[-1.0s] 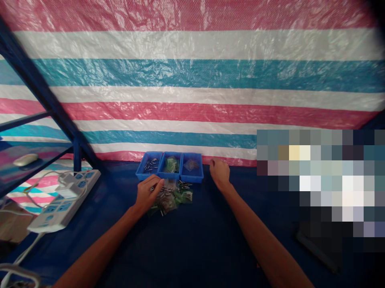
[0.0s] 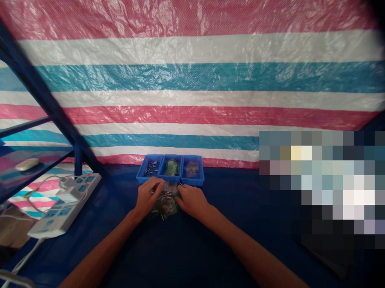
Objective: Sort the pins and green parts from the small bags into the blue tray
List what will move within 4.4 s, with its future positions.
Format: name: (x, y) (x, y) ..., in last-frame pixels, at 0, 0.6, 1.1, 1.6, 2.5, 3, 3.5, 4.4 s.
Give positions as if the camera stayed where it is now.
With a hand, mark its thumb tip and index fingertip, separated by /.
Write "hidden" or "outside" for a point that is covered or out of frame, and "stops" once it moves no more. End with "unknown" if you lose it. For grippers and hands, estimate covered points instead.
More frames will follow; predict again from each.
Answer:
left hand: (164, 184)/(165, 185) (165, 185)/(167, 187) (165, 204)/(169, 184) (165, 215)/(166, 189) (168, 213)/(166, 186) (171, 183)/(171, 180) (167, 188)/(168, 185) (165, 189)/(166, 190)
right hand: (178, 198)/(180, 193) (178, 204)/(179, 196) (177, 206)/(176, 189) (169, 212)/(175, 188) (173, 189)/(173, 192) (180, 186)/(178, 188) (179, 188)/(177, 190) (176, 190)/(174, 190)

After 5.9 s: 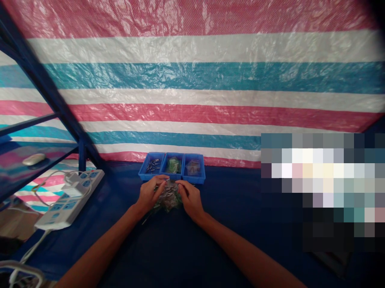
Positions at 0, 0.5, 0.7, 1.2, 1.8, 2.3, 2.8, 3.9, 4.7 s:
right hand: (181, 186)/(175, 184) (181, 186)/(174, 186) (181, 187)/(174, 187) (181, 186)/(175, 186) (175, 191)/(172, 189) (179, 188)/(176, 190) stops

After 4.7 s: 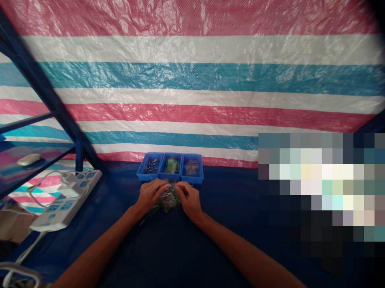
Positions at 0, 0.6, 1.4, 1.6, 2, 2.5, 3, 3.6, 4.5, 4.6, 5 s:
left hand: (166, 187)/(168, 186) (167, 187)/(169, 183) (165, 187)/(166, 191) (166, 186)/(165, 192) (167, 187)/(168, 184) (168, 189)/(169, 189) (168, 191)/(167, 192) (170, 189)/(169, 188) (161, 177)/(162, 175) (162, 178)/(165, 174) (165, 181)/(164, 180)
right hand: (178, 188)/(174, 189) (179, 187)/(175, 192) (177, 188)/(175, 187) (177, 188)/(176, 190) (178, 188)/(177, 192) (178, 187)/(177, 195) (178, 187)/(179, 198) (179, 187)/(179, 197) (179, 187)/(175, 195) stops

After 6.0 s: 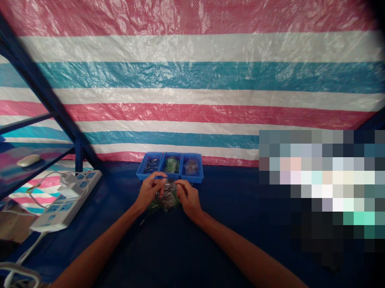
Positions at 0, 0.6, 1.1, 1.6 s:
left hand: (166, 181)/(167, 177) (168, 181)/(170, 176) (168, 182)/(171, 178) (169, 185)/(169, 185)
right hand: (179, 186)/(174, 185) (172, 191)/(170, 191) (172, 191)/(170, 191) (177, 187)/(175, 189)

